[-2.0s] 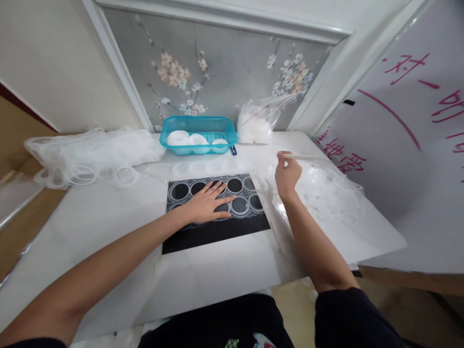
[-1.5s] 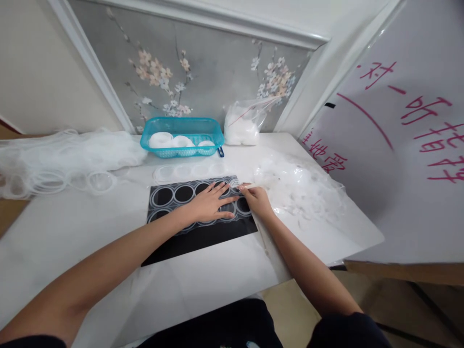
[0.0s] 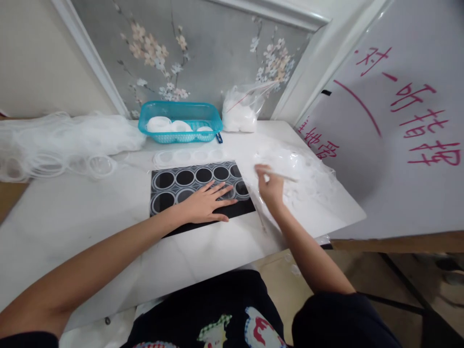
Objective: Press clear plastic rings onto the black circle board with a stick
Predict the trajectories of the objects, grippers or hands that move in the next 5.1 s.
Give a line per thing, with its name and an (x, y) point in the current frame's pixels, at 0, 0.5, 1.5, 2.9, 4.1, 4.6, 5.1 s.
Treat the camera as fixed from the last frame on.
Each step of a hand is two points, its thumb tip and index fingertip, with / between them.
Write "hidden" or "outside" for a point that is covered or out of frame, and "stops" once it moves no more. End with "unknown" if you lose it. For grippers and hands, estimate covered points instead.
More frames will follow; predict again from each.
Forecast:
flat white stick: (278, 176) (251, 192) (281, 177) (269, 180) (232, 194) (233, 194) (232, 213)
translucent white plastic disc: (230, 187) (222, 190) hidden (241, 175) (203, 195) stops
left hand: (228, 221)/(236, 201) (217, 225)/(225, 202) (203, 233)/(210, 214) (206, 157)/(203, 158) (205, 233)/(209, 212) (209, 239)/(212, 217) (211, 240)/(214, 217)
right hand: (259, 171)/(251, 172) (229, 194)/(224, 199) (257, 167)/(251, 168) (250, 174)/(242, 181) (211, 200)/(205, 202) (211, 201)/(206, 203) (211, 207)/(205, 207)

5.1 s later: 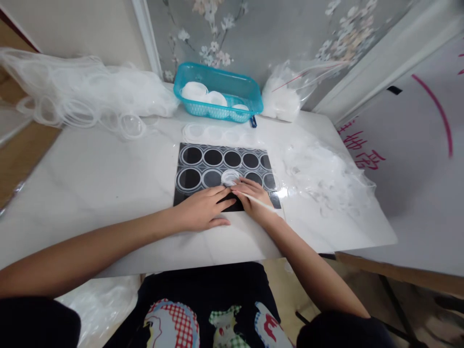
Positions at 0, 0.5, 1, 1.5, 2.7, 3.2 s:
flat white stick: (257, 202) (244, 172) (235, 172) (228, 168) (240, 172) (237, 176)
translucent white plastic disc: (231, 178) (208, 173) (203, 173) (207, 171) (207, 178) (205, 180)
left hand: (231, 224)/(236, 202) (225, 231)/(228, 207) (203, 313)/(206, 277) unknown
right hand: (236, 192)/(228, 190) (221, 170)/(214, 171) (212, 177)/(208, 180) (212, 174)/(208, 174) (214, 182)/(208, 186) (213, 186)/(207, 187)

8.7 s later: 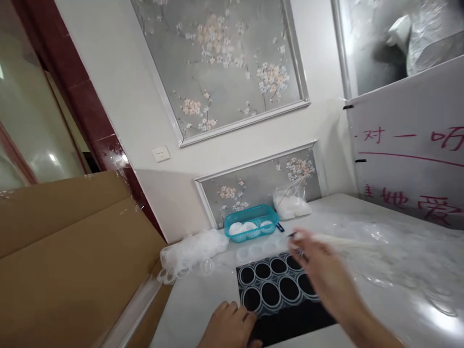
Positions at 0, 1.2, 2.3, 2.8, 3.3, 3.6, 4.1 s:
flat white stick: hidden (273, 283) (265, 236) (272, 278) (273, 279) (273, 299) hidden
left hand: (256, 336)/(255, 317) (262, 337)/(263, 319) (256, 327)/(260, 319) (261, 328)/(265, 325) (263, 330)/(265, 321) (262, 331)/(264, 320) (260, 328)/(265, 322)

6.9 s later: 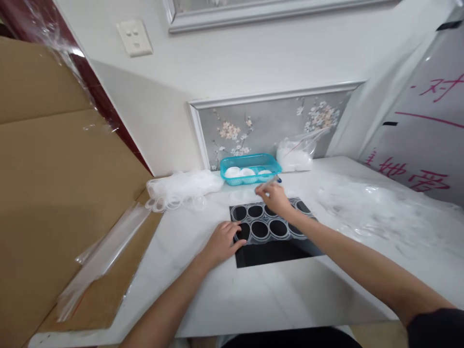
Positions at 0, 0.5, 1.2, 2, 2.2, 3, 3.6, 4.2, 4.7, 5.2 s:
flat white stick: (267, 184) (273, 203) (270, 190) (289, 200) (290, 200) (306, 180) (303, 199) (302, 191) (315, 195) (317, 201)
left hand: (246, 241)/(243, 233) (263, 235)/(262, 226) (262, 237)/(261, 225) (277, 234)/(272, 223) (276, 234)/(271, 223) (275, 232)/(270, 226) (294, 230)/(286, 222) (295, 232)/(283, 228) (308, 224)/(301, 219) (307, 223)/(301, 217)
right hand: (259, 188)/(256, 193) (260, 210)/(258, 214) (268, 194)/(261, 195) (274, 206)/(273, 212) (274, 206)/(274, 214) (297, 181)/(290, 185) (290, 203)/(287, 206) (299, 194)/(291, 192) (306, 197)/(304, 206) (304, 204)/(298, 207)

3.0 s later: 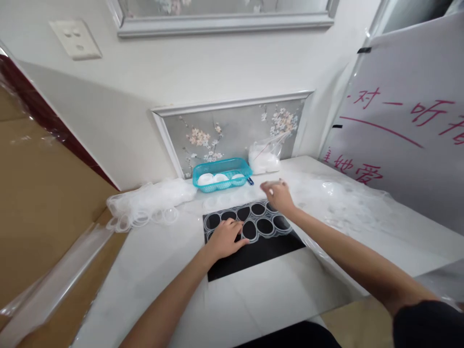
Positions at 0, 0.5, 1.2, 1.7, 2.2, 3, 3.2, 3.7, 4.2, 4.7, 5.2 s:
flat white stick: (273, 185) (272, 203) (271, 195) (283, 198) (284, 203) (284, 199) (281, 199) (285, 193) (301, 190) (299, 193) (284, 237)
left hand: (248, 239)/(243, 234) (265, 235)/(259, 227) (266, 236)/(255, 234) (278, 227)/(272, 222) (277, 225)/(272, 220) (276, 225)/(269, 225) (276, 225)/(269, 225) (276, 225)/(267, 226) (268, 215)/(268, 214) (255, 203)/(258, 201) (257, 276)/(262, 280)
right hand: (265, 186)/(260, 190) (261, 207)/(259, 211) (269, 198)/(262, 197) (274, 200)/(274, 209) (274, 207)/(269, 211) (273, 202)/(271, 207) (274, 202)/(271, 205) (281, 194)/(275, 194) (287, 192)/(281, 199) (284, 192)/(281, 201) (281, 222)/(269, 214)

